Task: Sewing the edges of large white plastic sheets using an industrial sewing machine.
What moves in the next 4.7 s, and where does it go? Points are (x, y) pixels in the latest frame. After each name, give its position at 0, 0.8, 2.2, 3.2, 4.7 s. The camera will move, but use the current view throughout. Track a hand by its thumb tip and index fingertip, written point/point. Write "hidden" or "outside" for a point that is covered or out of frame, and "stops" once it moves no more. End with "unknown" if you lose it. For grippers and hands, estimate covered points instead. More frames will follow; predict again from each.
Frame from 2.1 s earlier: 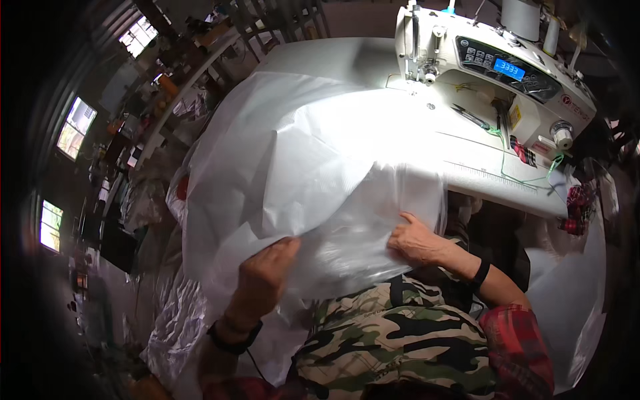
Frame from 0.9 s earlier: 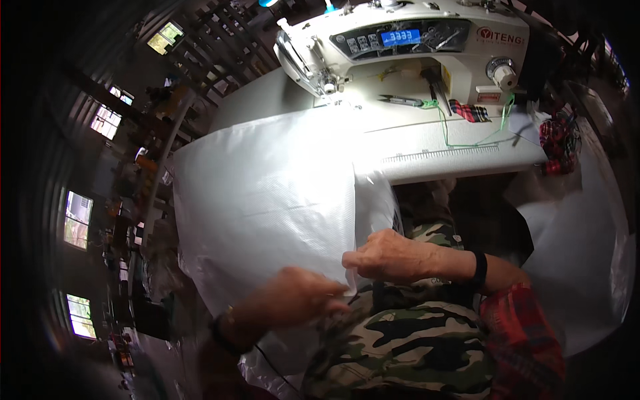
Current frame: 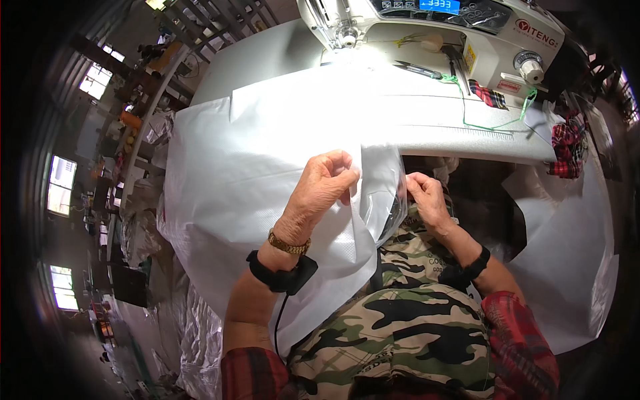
large white plastic sheet with clear liner: (280, 190) (274, 192) (270, 186) (271, 186) (256, 181)
left hand: (360, 170)/(355, 175) (359, 169)/(353, 176) (352, 168)/(351, 174) (351, 168)/(348, 175) (329, 154)/(335, 163)
right hand: (403, 178)/(398, 185) (410, 154)/(409, 160) (400, 169)/(399, 176) (408, 156)/(409, 165) (342, 186)/(333, 174)

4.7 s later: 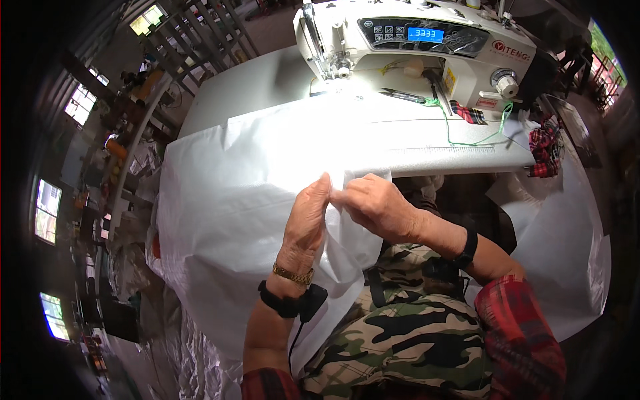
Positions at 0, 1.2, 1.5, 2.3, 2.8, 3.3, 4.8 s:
large white plastic sheet with clear liner: (260, 210) (267, 213) (257, 216) (246, 213) (251, 218) (261, 220) (271, 221)
left hand: (329, 181)/(335, 189) (343, 192)/(338, 193) (348, 193)/(348, 196) (337, 179)/(334, 180) (349, 198)/(347, 200) (359, 200)/(356, 203) (355, 207)/(353, 208)
right hand: (345, 210)/(336, 199) (391, 212)/(382, 212) (352, 234)/(362, 231) (285, 222)/(278, 217) (357, 114)/(363, 126) (352, 98)/(361, 99) (356, 92)/(359, 88)

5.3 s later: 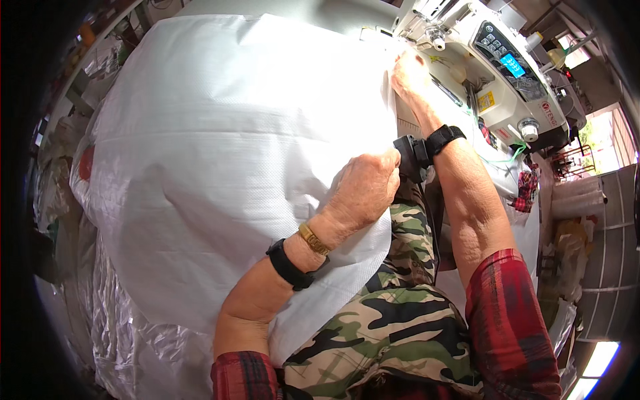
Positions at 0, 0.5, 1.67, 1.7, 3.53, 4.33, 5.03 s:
large white plastic sheet with clear liner: (245, 155) (239, 164) (250, 151) (251, 150) (260, 166) (249, 176) (292, 192)
left hand: (393, 169)/(390, 170) (398, 172)/(394, 171) (394, 174)/(389, 175) (393, 173)/(389, 174) (249, 248)/(268, 244) (231, 219)/(250, 221) (228, 219)/(245, 220)
right hand: (402, 66)/(405, 62) (385, 64)/(389, 60) (386, 81)/(388, 86) (386, 82)/(387, 85) (340, 226)/(347, 223) (347, 223)/(347, 234) (436, 262)/(423, 261)

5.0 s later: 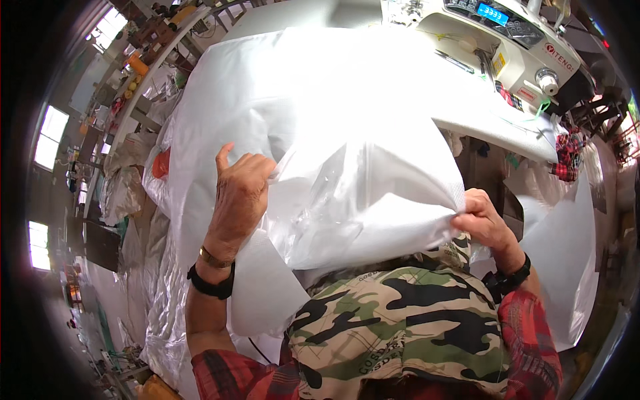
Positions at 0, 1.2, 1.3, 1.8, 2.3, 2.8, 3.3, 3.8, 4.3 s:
large white plastic sheet with clear liner: (300, 150) (304, 151) (305, 151) (308, 143) (312, 139) (302, 142) (289, 139) (290, 137) (280, 124)
left hand: (259, 175)/(270, 175) (362, 213)/(359, 211) (366, 213)/(363, 209) (363, 202)/(361, 202) (344, 190)/(341, 194) (369, 204)/(366, 208) (376, 203)/(370, 206) (366, 202)/(362, 208) (363, 195)/(355, 197)
right hand: (449, 219)/(439, 220) (369, 233)/(382, 229) (365, 241)/(376, 232) (361, 264)/(361, 251) (349, 193)/(358, 160) (435, 160)/(453, 151) (390, 222)/(399, 220) (364, 249)/(379, 245) (312, 148)/(312, 141)

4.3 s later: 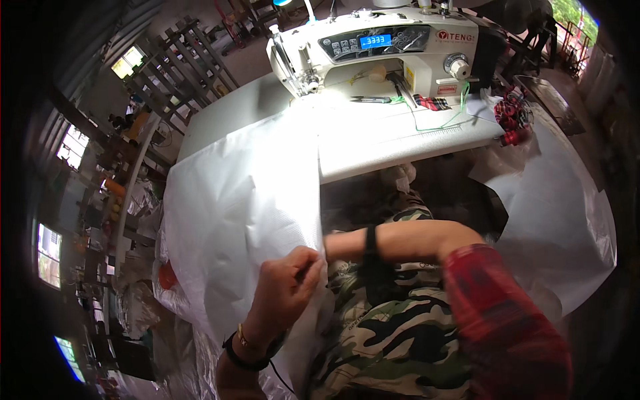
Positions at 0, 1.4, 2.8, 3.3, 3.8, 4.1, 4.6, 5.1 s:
large white plastic sheet with clear liner: (245, 225) (250, 237) (250, 234) (252, 235) (251, 235) (252, 230) (250, 228) (250, 223)
left hand: (319, 263)/(316, 266) (355, 267)/(354, 267) (362, 266)/(359, 264) (350, 235)/(347, 235) (352, 230)/(348, 228) (339, 209)/(336, 208) (345, 208)/(342, 207) (326, 187)/(323, 188)
right hand: (283, 230)/(281, 223) (330, 115)/(331, 114) (338, 149)/(336, 147) (324, 124)/(325, 123) (333, 137)/(332, 135) (327, 123)/(328, 123) (329, 131)/(333, 133) (319, 123)/(323, 123)

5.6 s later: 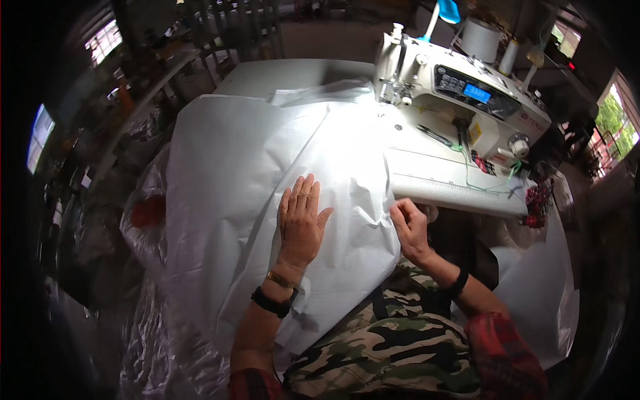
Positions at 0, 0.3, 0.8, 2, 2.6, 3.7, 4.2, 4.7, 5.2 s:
large white plastic sheet with clear liner: (275, 205) (278, 203) (283, 190) (287, 175) (284, 189) (283, 195) (293, 195) (304, 210) (311, 218)
left hand: (331, 208)/(317, 182) (334, 198)/(317, 177) (331, 197)/(316, 178) (374, 182)/(372, 167) (390, 152)/(391, 146) (292, 292)/(296, 281) (252, 249)/(257, 239) (240, 246)/(244, 226) (352, 289)/(376, 269)
right hand: (392, 207)/(393, 212) (394, 210)/(396, 216) (396, 171)/(399, 160) (385, 178)/(392, 169) (389, 176)/(392, 171) (353, 249)/(356, 241) (350, 255)/(350, 268) (420, 248)/(429, 253) (367, 248)/(364, 253)

